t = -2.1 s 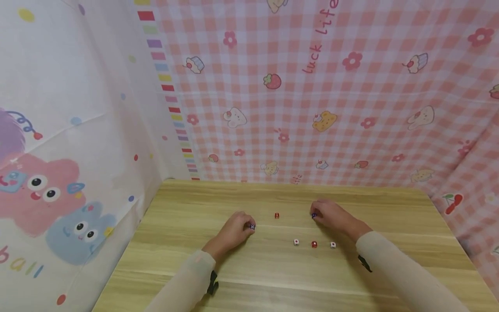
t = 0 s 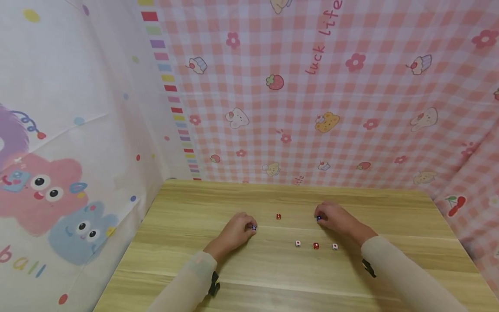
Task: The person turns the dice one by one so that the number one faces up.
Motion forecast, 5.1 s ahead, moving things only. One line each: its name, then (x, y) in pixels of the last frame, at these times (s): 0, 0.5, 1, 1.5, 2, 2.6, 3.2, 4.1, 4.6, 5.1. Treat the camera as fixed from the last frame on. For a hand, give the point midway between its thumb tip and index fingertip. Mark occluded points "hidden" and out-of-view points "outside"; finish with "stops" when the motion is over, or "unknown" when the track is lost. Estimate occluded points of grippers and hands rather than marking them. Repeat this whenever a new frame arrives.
blue die: (319, 218) (329, 218) (342, 227) (353, 242) (355, 247) stops
right hand: (312, 217) (321, 217) (333, 225) (343, 240) (345, 244) stops

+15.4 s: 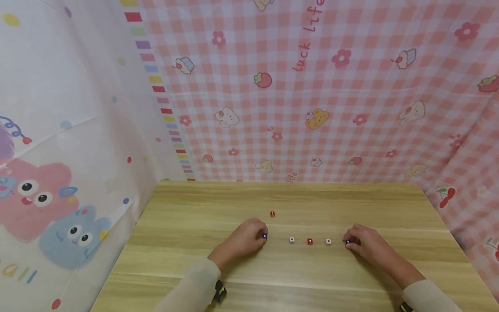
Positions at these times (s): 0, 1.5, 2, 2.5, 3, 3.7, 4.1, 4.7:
blue die: (264, 237) (274, 240) stops
left hand: (264, 234) (268, 211) (271, 213) stops

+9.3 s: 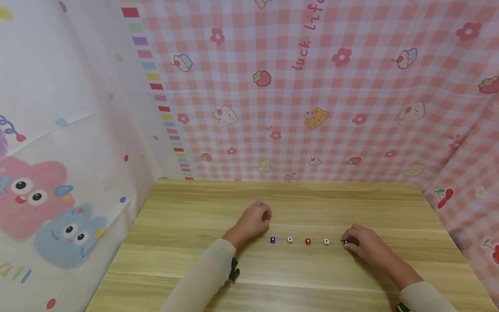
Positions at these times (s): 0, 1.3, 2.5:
red die: (268, 218) (256, 234) (256, 239)
left hand: (267, 217) (255, 232) (256, 237)

